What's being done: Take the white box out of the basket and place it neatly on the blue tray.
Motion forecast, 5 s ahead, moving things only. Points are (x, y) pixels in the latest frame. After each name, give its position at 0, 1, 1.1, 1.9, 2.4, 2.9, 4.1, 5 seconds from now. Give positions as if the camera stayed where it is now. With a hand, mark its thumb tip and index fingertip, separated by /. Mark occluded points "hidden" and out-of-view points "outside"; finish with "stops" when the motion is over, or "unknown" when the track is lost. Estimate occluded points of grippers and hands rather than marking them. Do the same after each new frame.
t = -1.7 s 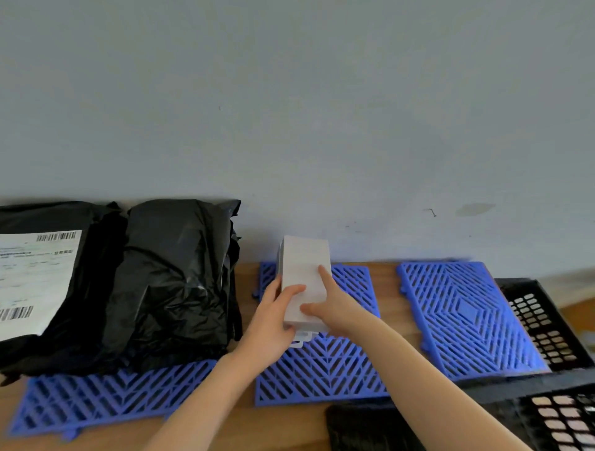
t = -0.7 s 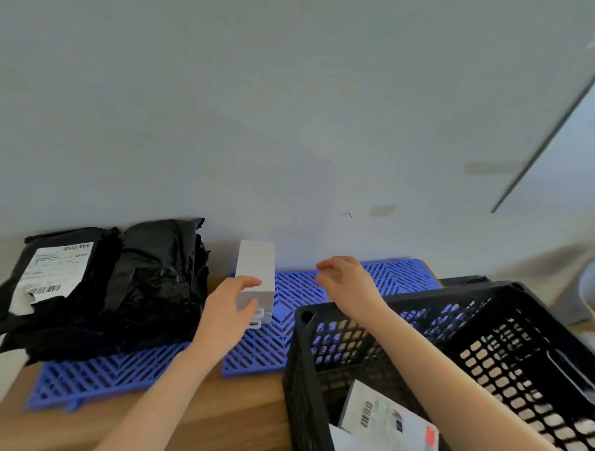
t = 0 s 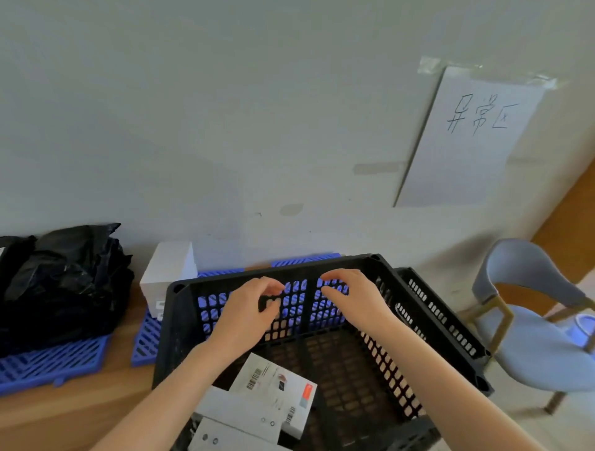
black plastic basket: (316, 363) (316, 363) (316, 363) (316, 363) (299, 365) (291, 374) (234, 374) (203, 385)
left hand: (278, 302)/(286, 288) (336, 290)/(338, 274) (341, 302)/(340, 286) (385, 319)/(374, 307) (435, 315)/(391, 336) (417, 327)/(365, 352) (316, 350)/(271, 371) (236, 382)/(185, 391)
right hand: (323, 286)/(319, 275) (344, 263)/(332, 258) (340, 274)/(327, 270) (367, 290)/(352, 290) (391, 299)/(368, 305) (371, 308)/(343, 311) (289, 317)/(267, 319) (252, 349)/(221, 339)

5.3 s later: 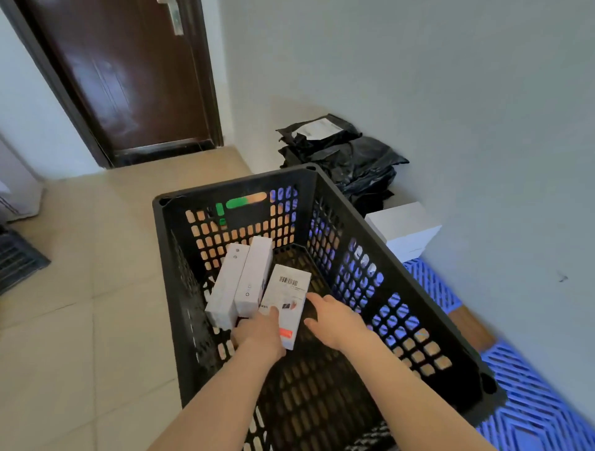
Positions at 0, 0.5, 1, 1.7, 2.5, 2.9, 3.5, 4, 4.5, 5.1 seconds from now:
white printed product box: (284, 303) (282, 290) (300, 291) outside outside outside outside outside stops
left hand: (280, 348)/(273, 309) (281, 331)/(275, 300) (297, 322)/(286, 290) (550, 383)/(553, 302) outside/(572, 437) outside/(547, 431) outside/(568, 436) (576, 412)/(594, 375) (292, 306)/(294, 267) (234, 265)/(246, 230)
right hand: (304, 317)/(306, 290) (284, 342)/(296, 293) (314, 323)/(312, 278) (591, 409)/outside outside outside outside outside (364, 325)/(360, 296) (248, 296)/(255, 261)

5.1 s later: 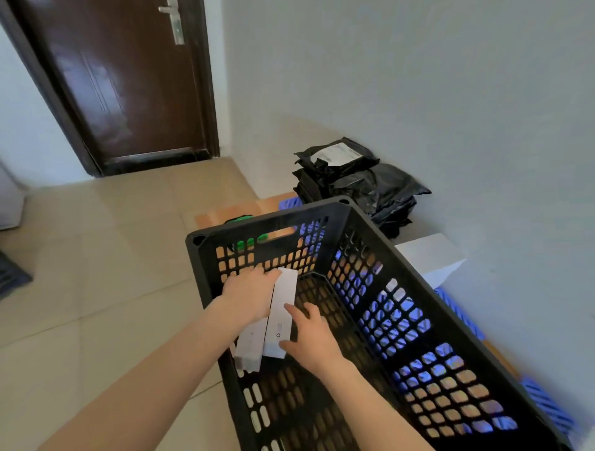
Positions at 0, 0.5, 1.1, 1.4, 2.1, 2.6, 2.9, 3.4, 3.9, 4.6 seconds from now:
white printed product box: (281, 312) (283, 304) (305, 298) (336, 285) outside outside outside outside outside outside
left hand: (266, 305)/(278, 266) (268, 296)/(281, 262) (277, 344)/(281, 299) (323, 353)/(308, 303) outside outside outside outside outside outside
right hand: (281, 339)/(286, 298) (261, 342)/(276, 301) (304, 321)/(316, 291) (341, 317)/(357, 284) outside outside outside outside outside outside

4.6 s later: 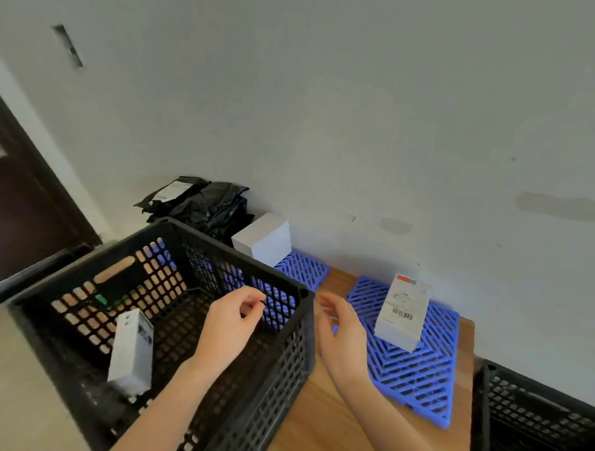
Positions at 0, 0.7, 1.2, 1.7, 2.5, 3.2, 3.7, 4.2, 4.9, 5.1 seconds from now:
white printed product box: (132, 352) (123, 354) (135, 350) (153, 320) (304, 254) (419, 300) (410, 302) (405, 296) stops
left hand: (261, 307)/(268, 302) (115, 311)/(125, 294) (99, 309)/(110, 291) (116, 299)/(118, 270) (311, 310)/(292, 236) (427, 338)/(421, 284) (413, 331)/(406, 287) (390, 342)/(369, 288) (377, 417)/(357, 355) (375, 418)/(363, 357)
right hand: (321, 311)/(318, 295) (130, 323)/(136, 301) (105, 361)/(133, 319) (137, 324)/(159, 288) (323, 264)/(333, 233) (412, 335)/(437, 296) (411, 332)/(424, 298) (408, 358)/(448, 324) (409, 422)/(422, 382) (408, 421)/(424, 383)

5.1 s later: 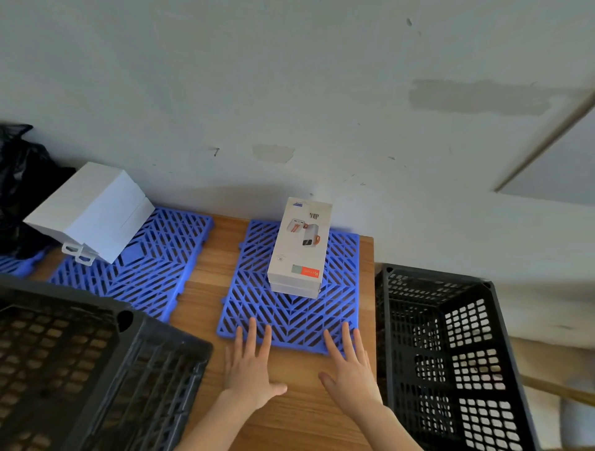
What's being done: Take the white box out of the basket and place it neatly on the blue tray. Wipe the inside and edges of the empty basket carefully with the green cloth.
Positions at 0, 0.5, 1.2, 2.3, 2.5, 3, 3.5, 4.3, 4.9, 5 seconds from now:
left hand: (287, 382)/(264, 321) (239, 350)/(240, 338) outside outside outside outside outside outside outside outside
right hand: (320, 370)/(330, 326) (286, 322)/(281, 305) outside outside outside outside outside outside outside outside

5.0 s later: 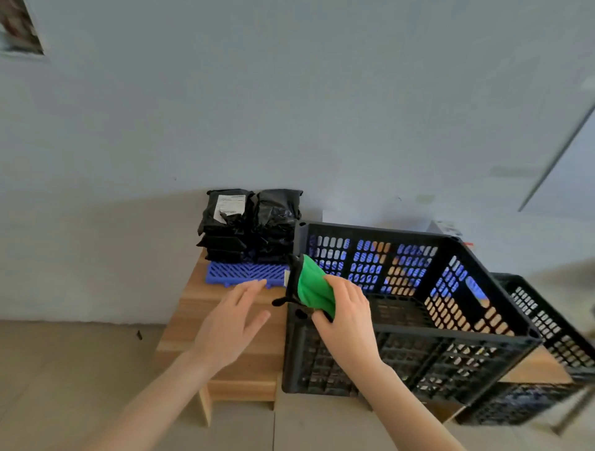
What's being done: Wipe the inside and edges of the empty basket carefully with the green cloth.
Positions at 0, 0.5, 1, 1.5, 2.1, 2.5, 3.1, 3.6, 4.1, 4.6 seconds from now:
black plastic basket: (400, 312) (400, 312) (400, 312) (389, 312) (360, 308) (364, 309) (390, 310) (372, 307) (359, 307) (381, 310)
green cloth with black trim: (313, 285) (342, 331) (333, 323) (341, 325) (470, 337) (487, 337) (337, 326) (416, 332) (498, 341) (363, 328)
left hand: (269, 309)/(265, 275) (307, 332)/(306, 294) (303, 330)/(308, 295) (312, 337)/(311, 304) (333, 351)/(321, 312) (326, 346)/(317, 312) (301, 344)/(309, 292) (306, 347)/(312, 304) (310, 345)/(310, 304) (306, 341)/(311, 289)
right hand: (316, 310)/(321, 278) (336, 359)/(345, 306) (304, 335)/(313, 315) (323, 333)/(326, 316) (468, 350)/(472, 324) (475, 344)/(477, 317) (311, 343)/(314, 311) (408, 344)/(407, 315) (490, 345)/(491, 319) (343, 343)/(346, 314)

